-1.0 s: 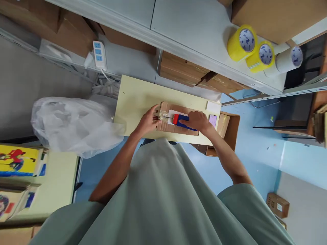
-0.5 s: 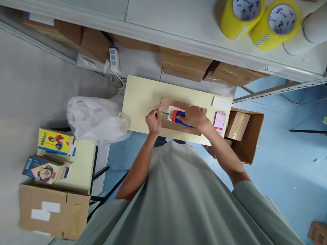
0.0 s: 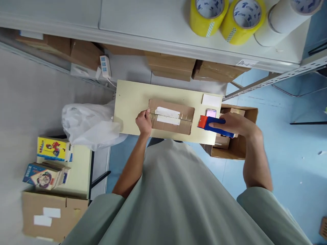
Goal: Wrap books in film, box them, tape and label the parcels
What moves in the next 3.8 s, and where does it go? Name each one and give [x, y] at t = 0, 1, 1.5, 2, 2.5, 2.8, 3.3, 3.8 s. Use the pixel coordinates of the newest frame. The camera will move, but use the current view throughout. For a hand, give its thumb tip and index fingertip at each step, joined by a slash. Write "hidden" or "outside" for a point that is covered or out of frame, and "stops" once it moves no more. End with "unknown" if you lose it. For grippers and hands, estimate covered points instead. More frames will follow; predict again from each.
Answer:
small cardboard box with white labels: [171, 117] [170, 116] [167, 114] [154, 113] [154, 109] [149, 113] [149, 110] [149, 109]
orange and blue tape dispenser: [214, 125] [204, 119] [199, 115] [187, 123] [177, 129] [187, 132] [186, 132] [183, 127]
left hand: [147, 110]/[149, 113] [147, 108]/[150, 114] [143, 108]/[146, 113] [131, 126]/[134, 127] [130, 123]/[133, 117] [132, 118]/[128, 108] [177, 112]/[175, 106] [177, 111]/[176, 103]
right hand: [207, 125]/[219, 130] [202, 120]/[206, 124] [198, 114]/[198, 118] unknown

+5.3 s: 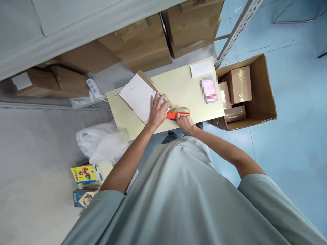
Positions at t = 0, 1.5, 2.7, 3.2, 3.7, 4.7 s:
small cardboard box with white labels: [144, 97] [143, 105] [144, 107] [144, 107] [144, 107] [103, 117]
orange and blue tape dispenser: [177, 115] hidden [171, 120] [192, 98] [176, 97] outside
left hand: [168, 106]/[171, 105] [165, 102]/[162, 93] [166, 114]/[166, 108] [166, 113]/[165, 108] [167, 113]/[166, 108] [45, 21]/[60, 22]

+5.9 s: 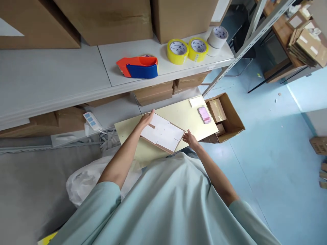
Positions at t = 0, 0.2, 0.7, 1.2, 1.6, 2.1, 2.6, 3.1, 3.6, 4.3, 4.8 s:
small cardboard box with white labels: [162, 133] [163, 136] [169, 128] [169, 135] [170, 135] [170, 136] [173, 119] [173, 125] [175, 122] stops
left hand: [155, 109]/[154, 116] [155, 110]/[153, 119] [152, 130]/[151, 129] [156, 138]/[152, 138] [160, 138]/[157, 140] [153, 139]/[156, 143] [158, 136]/[158, 133] [163, 144]/[161, 143] [192, 107]/[188, 99] [189, 108]/[189, 104] [191, 102]/[191, 104]
right hand: [188, 128]/[182, 132] [190, 129]/[182, 131] [193, 121]/[188, 121] [183, 123]/[185, 124] [182, 128]/[185, 128] [187, 128]/[193, 134] [191, 122]/[189, 121] [195, 130]/[191, 127] [206, 100]/[203, 100] [200, 101]/[198, 101] [201, 98]/[200, 101]

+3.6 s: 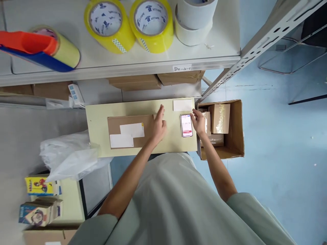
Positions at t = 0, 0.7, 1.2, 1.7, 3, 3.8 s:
white shipping label: [183, 105] [182, 105] [182, 105] [182, 105] [208, 114] [189, 134]
left hand: [162, 118]/[161, 105] [173, 112]/[175, 107] [175, 107]/[175, 109] [178, 103]/[179, 105] [187, 112]/[189, 102] [174, 148]/[176, 148]
right hand: [190, 113]/[190, 110] [190, 108]/[189, 107] [190, 105]/[189, 108] [180, 110]/[184, 102] [215, 114]/[209, 119] [203, 135]/[201, 139]

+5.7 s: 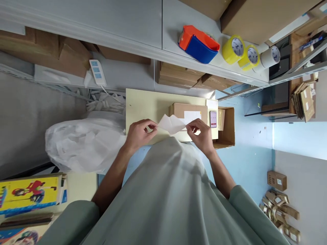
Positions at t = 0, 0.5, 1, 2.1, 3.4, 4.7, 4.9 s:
white shipping label: [176, 124] [191, 122] [197, 124] [213, 121] [195, 117] stops
label backing paper: [163, 123] [98, 106] [108, 94] hidden hidden hidden hidden
left hand: [155, 129]/[157, 129] [95, 110]/[90, 104] [119, 98]/[115, 103] [208, 123]/[198, 121] [185, 116]/[183, 117] [199, 125]/[194, 114] [193, 123]/[186, 112]
right hand: [188, 127]/[187, 131] [198, 124]/[198, 128] [206, 127]/[205, 131] [215, 129]/[210, 130] [202, 116]/[202, 121] [192, 125]/[190, 116] [194, 123]/[194, 114]

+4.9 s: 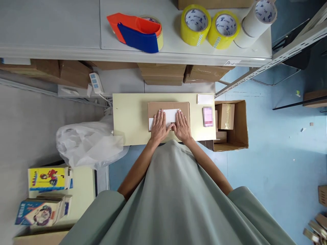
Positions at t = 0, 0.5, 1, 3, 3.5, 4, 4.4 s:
small cardboard box with white labels: [169, 116] [169, 116] [169, 116] [170, 129] [171, 128] [226, 133] [248, 141]
left hand: [171, 124]/[165, 111] [166, 126]/[165, 113] [171, 130]/[165, 114] [150, 132]/[153, 129] [154, 128]/[153, 129] [223, 133]/[217, 131] [249, 138]/[246, 136]
right hand: [173, 124]/[175, 113] [165, 121]/[166, 111] [169, 117]/[176, 107] [189, 134]/[191, 132] [190, 133]/[189, 137] [248, 144]/[240, 141] [258, 158]/[250, 157]

